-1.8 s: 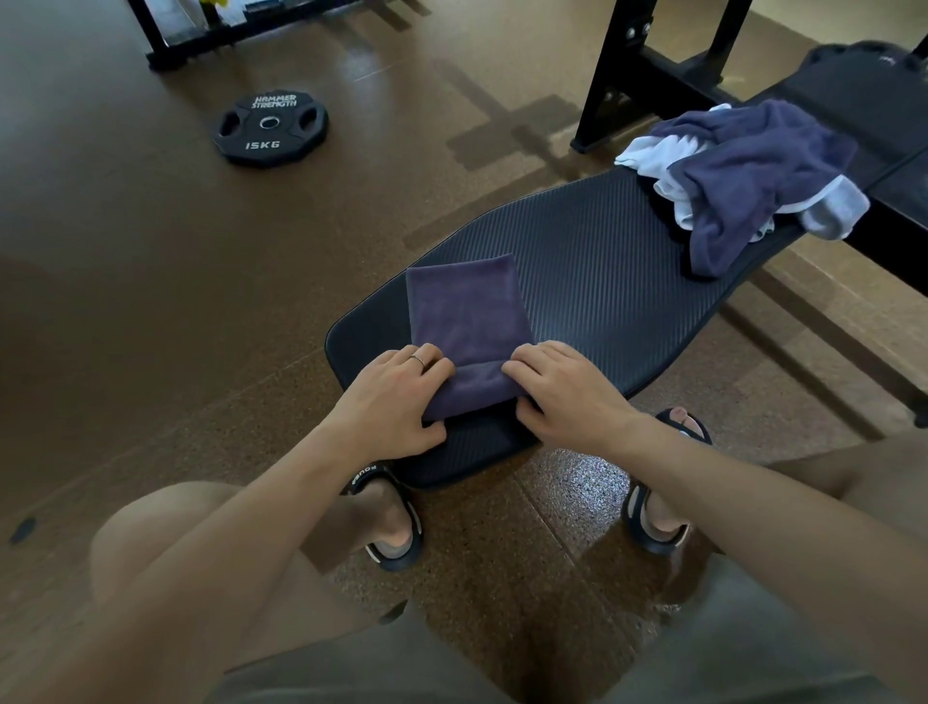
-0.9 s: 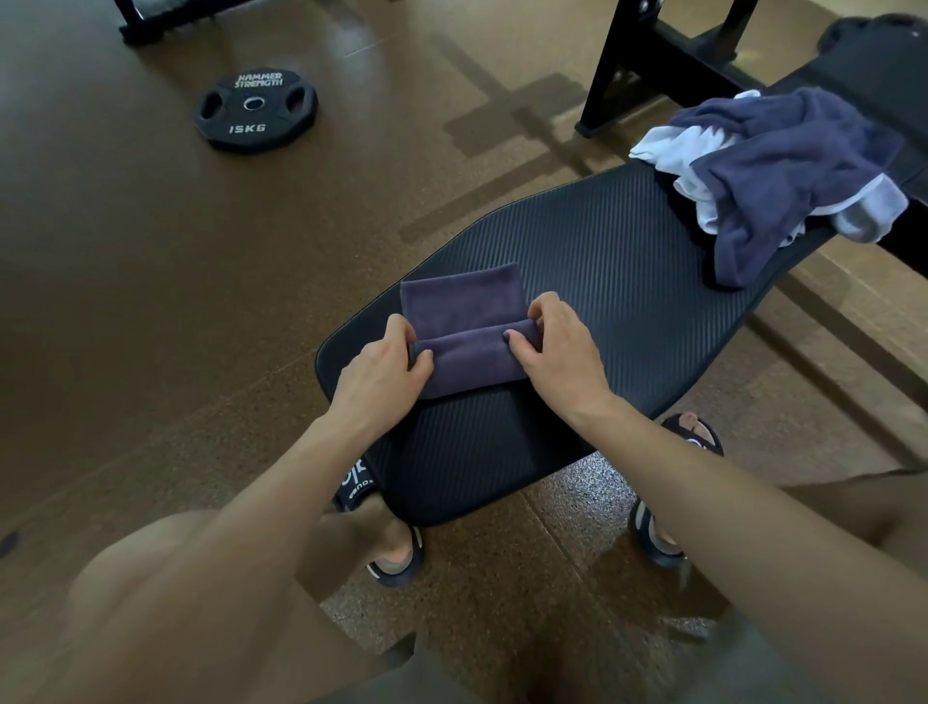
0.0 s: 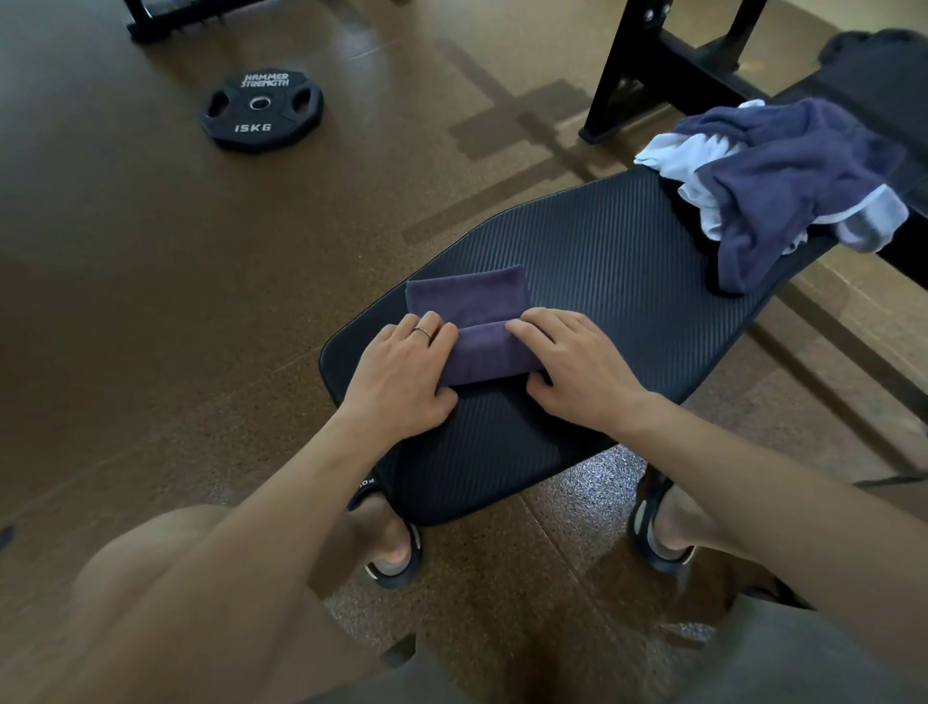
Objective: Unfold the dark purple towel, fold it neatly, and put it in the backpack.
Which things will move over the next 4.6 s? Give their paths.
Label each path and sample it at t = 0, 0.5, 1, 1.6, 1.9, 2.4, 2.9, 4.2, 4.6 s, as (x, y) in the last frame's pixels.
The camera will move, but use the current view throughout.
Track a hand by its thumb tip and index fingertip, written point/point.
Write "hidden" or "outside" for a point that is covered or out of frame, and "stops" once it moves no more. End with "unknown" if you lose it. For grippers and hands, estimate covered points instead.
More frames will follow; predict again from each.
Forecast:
dark purple towel: (470, 329) (472, 321) (484, 351) (537, 421) (557, 436) (888, 443) outside hidden hidden
left hand: (445, 387)/(440, 352) (417, 312)/(418, 308) (445, 337)/(433, 335) (516, 468)/(525, 392) (510, 459)/(535, 411) (848, 468)/(891, 420) outside outside outside
right hand: (536, 377)/(516, 331) (521, 293)/(525, 287) (532, 320)/(516, 313) (580, 402)/(578, 385) (601, 420)/(609, 409) (892, 499)/outside outside outside outside

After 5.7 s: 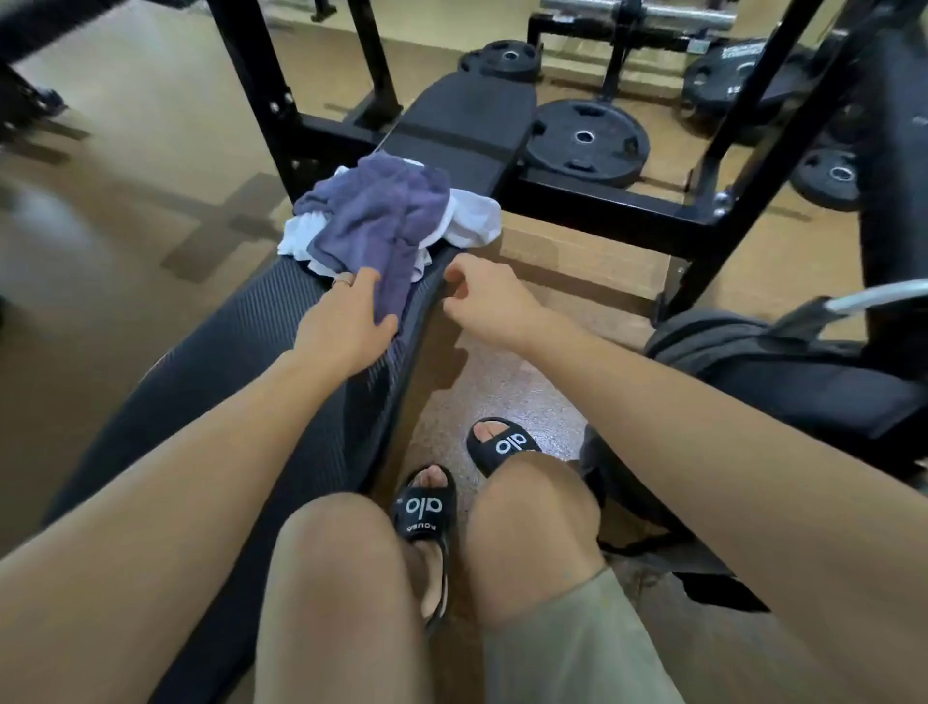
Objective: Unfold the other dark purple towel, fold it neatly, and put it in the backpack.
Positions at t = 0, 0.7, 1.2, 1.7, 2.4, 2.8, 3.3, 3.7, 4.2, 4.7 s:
dark purple towel: (377, 221) (358, 196) (240, 314) (177, 498) (202, 550) (171, 492) (267, 545) (217, 525) (241, 498) (224, 504)
left hand: (392, 319)/(373, 290) (363, 260)/(356, 263) (180, 263)/(219, 283) (36, 434)/outside (123, 482)/(101, 486) outside (170, 559)/(154, 462) (49, 479)/(6, 535) (143, 488)/(90, 526) (111, 493)/(50, 500)
right hand: (451, 303)/(449, 288) (366, 231)/(372, 243) (310, 328)/(286, 347) (255, 499)/(242, 474) (130, 443)/(124, 428) (174, 518)/(195, 498) (176, 506)/(124, 522) (307, 419)/(287, 417) (232, 422)/(248, 429) (216, 372)/(274, 394)

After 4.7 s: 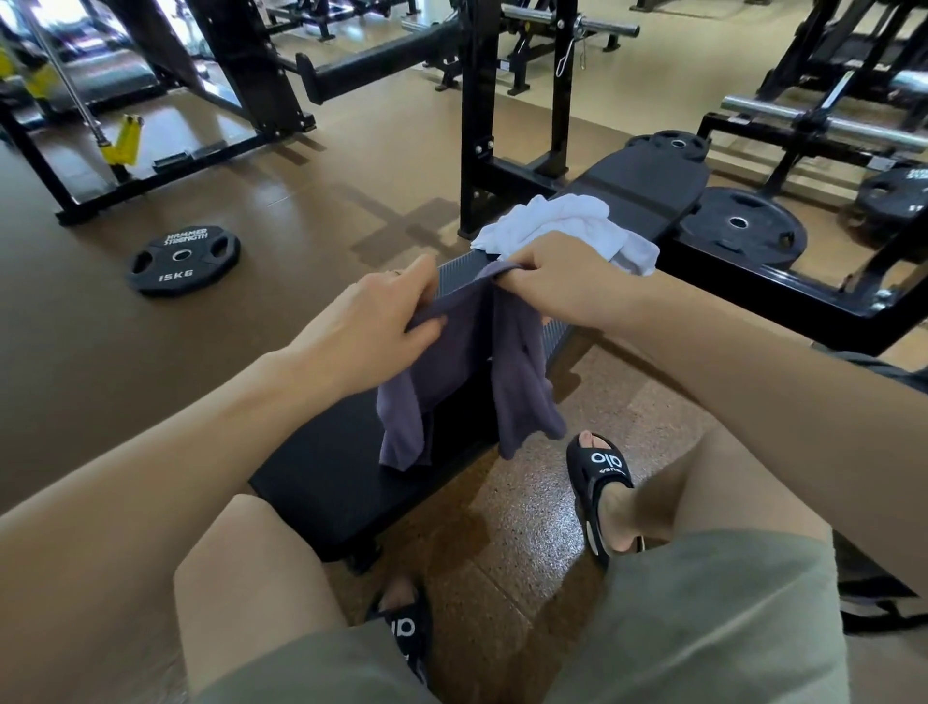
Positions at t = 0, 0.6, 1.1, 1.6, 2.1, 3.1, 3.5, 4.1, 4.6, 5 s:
dark purple towel: (464, 363) (495, 393) (491, 373) (472, 364) (449, 371) (416, 364) (430, 347) (431, 334) (441, 335) (431, 352)
left hand: (436, 317)/(418, 305) (514, 315)/(488, 326) (465, 293)/(454, 304) (368, 365)/(355, 377) (348, 304)/(323, 308) (267, 290)/(254, 294) (272, 271)/(258, 283) (262, 246)/(263, 254) (293, 253)/(291, 244) (355, 252)/(334, 230)
right hand: (504, 271)/(523, 299) (495, 250)/(483, 245) (515, 248)/(487, 234) (581, 239)/(551, 226) (587, 249)/(574, 243) (544, 280)/(542, 292) (556, 235)/(575, 261) (572, 224)/(588, 232) (591, 237)/(597, 235) (559, 251)/(526, 206)

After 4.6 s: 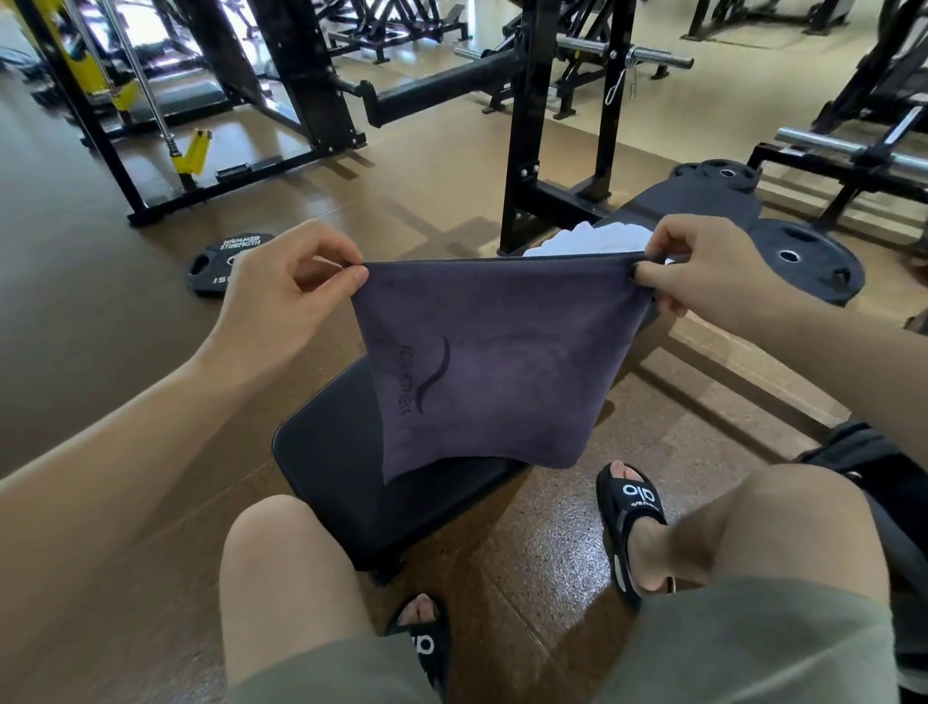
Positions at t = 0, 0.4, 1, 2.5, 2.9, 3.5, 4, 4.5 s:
dark purple towel: (493, 360) (486, 377) (491, 415) (488, 360) (465, 347) (462, 339) (466, 341) (470, 334)
left hand: (362, 275)/(362, 267) (422, 278)/(405, 256) (471, 317)/(454, 296) (346, 350)/(350, 356) (342, 322)/(343, 311) (325, 296)/(336, 284) (324, 299)/(328, 286) (326, 287)/(329, 266)
right hand: (647, 273)/(654, 271) (614, 285)/(584, 239) (494, 288)/(474, 281) (626, 237)/(610, 235) (638, 253)/(620, 243) (619, 249)/(607, 248) (624, 244)/(610, 243) (636, 239)/(619, 240)

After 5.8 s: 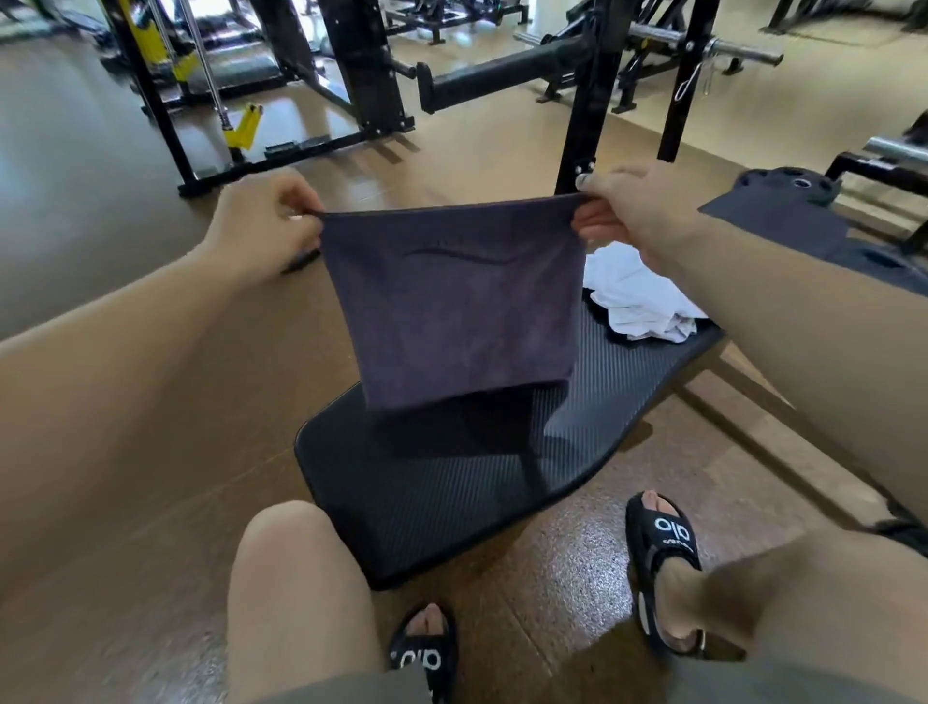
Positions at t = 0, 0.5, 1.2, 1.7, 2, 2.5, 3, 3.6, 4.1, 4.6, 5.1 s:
dark purple towel: (457, 302) (469, 359) (494, 420) (481, 421) (484, 419) (479, 427) (493, 420) (489, 412) (489, 411) (486, 411) (506, 394)
left hand: (310, 231)/(319, 221) (374, 440)/(380, 433) (440, 552)/(443, 542) (438, 393)/(420, 353) (428, 399)/(407, 363) (424, 392)/(403, 357) (424, 393)/(402, 358) (375, 383)/(365, 367) (363, 367)/(359, 357) (351, 370)/(374, 371) (386, 324)/(411, 322)
right hand: (577, 189)/(584, 199) (587, 361)/(586, 357) (622, 448)/(622, 448) (501, 404)/(508, 365) (536, 407)/(550, 372) (498, 339)/(512, 306) (462, 375)/(474, 341) (439, 559)/(434, 508) (443, 545)/(432, 514) (456, 541)/(446, 540) (535, 473)/(530, 467)

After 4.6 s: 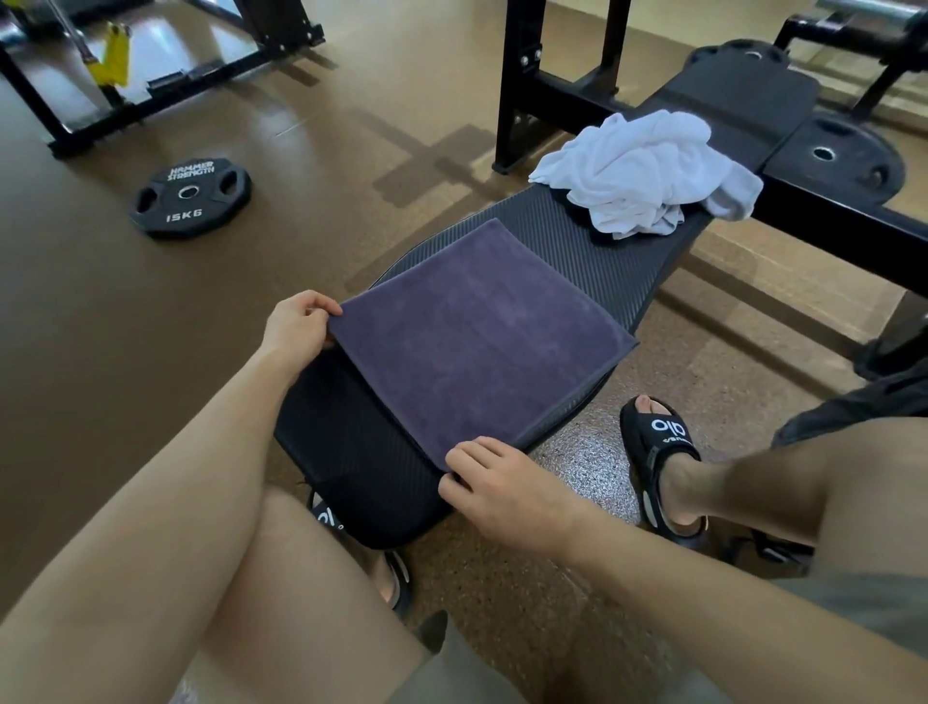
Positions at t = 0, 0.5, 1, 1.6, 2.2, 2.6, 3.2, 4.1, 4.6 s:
dark purple towel: (478, 341) (499, 317) (526, 309) (529, 308) (526, 313) (525, 317) (527, 317) (527, 300) (528, 309)
left hand: (313, 322)/(340, 319) (343, 259)/(373, 253) (481, 207)/(484, 218) (487, 211)/(483, 218) (501, 239)/(518, 234) (512, 239)/(517, 241) (516, 233)/(521, 240) (497, 288)/(494, 248) (452, 279)/(410, 258)
right hand: (472, 484)/(461, 486) (548, 397)/(542, 391) (632, 344)/(632, 331) (633, 334)/(631, 324) (607, 316)/(611, 306) (614, 326)/(619, 325) (613, 323)/(621, 329) (535, 353)/(552, 312) (609, 330)/(636, 311)

